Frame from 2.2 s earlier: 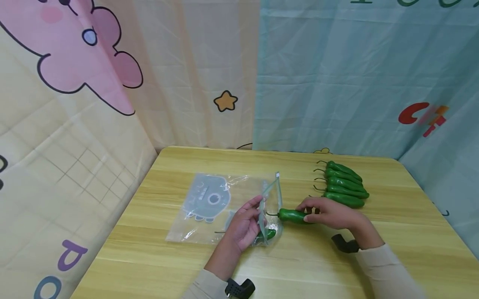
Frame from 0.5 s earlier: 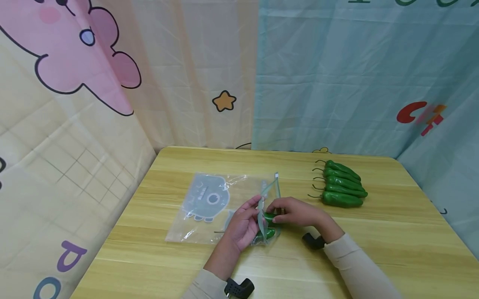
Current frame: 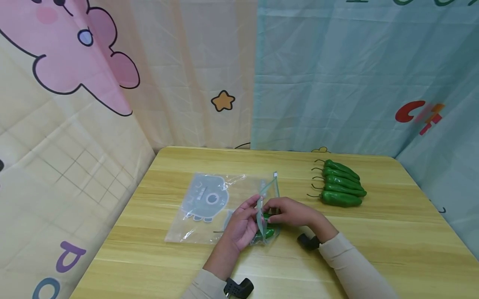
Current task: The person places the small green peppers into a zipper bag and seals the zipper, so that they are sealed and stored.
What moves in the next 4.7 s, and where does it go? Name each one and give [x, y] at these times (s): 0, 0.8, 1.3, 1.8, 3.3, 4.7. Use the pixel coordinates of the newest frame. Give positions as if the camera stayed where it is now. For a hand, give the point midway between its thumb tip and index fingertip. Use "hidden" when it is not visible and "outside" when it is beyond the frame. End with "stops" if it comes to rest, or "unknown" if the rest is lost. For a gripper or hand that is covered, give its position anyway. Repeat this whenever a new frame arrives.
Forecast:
right hand: [263, 220] [275, 220] [267, 222] [272, 220] [282, 206] [325, 198]

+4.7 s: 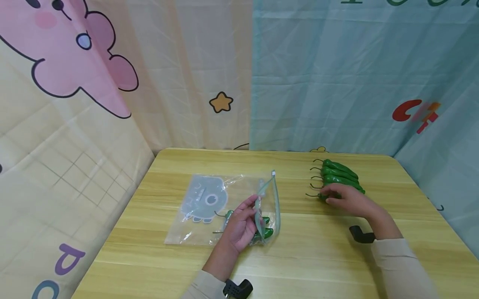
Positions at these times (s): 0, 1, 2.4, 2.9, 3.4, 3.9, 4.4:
small green pepper: [335, 197] [338, 198] [337, 205] [336, 204] [332, 204] [325, 204] [315, 205]
right hand: [324, 197] [342, 198] [338, 208] [338, 208] [333, 206] [327, 207] [318, 208]

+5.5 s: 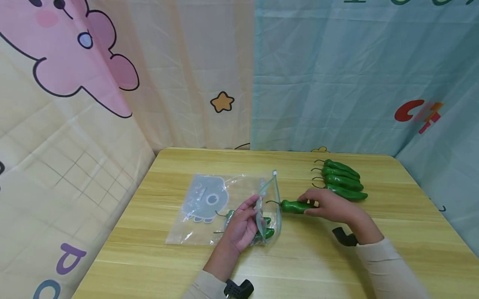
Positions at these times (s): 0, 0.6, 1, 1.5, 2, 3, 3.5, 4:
small green pepper: [299, 208] [292, 209] [284, 210] [277, 211] [271, 212] [269, 213] stops
right hand: [300, 210] [293, 211] [285, 212] [277, 213] [269, 213] [275, 215] [270, 213] [268, 213]

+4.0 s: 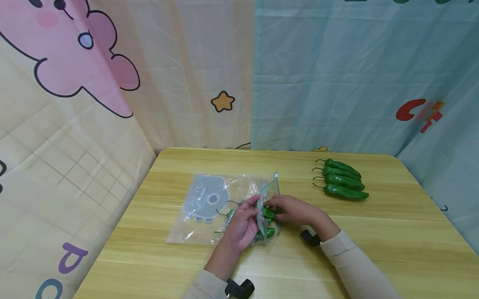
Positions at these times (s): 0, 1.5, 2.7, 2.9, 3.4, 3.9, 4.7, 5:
right hand: [268, 213] [265, 211] [323, 197] [329, 196] [341, 190] [344, 193] stops

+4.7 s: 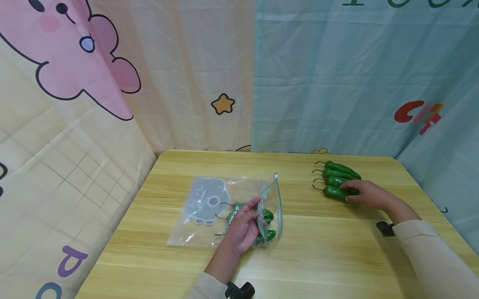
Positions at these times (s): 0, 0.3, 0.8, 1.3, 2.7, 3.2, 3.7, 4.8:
small green pepper: [343, 194] [342, 193] [342, 193] [342, 194] [329, 194] [324, 196] [319, 198] [293, 202]
right hand: [343, 196] [343, 196] [342, 195] [343, 195] [331, 194] [326, 195] [321, 197] [295, 201]

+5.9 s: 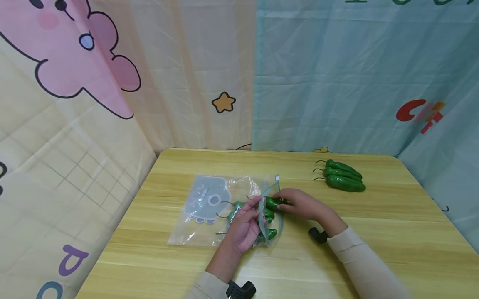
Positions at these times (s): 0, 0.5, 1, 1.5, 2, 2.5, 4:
small green pepper: [276, 203] [272, 203] [272, 204] [268, 202] [264, 201] [263, 201] [250, 196]

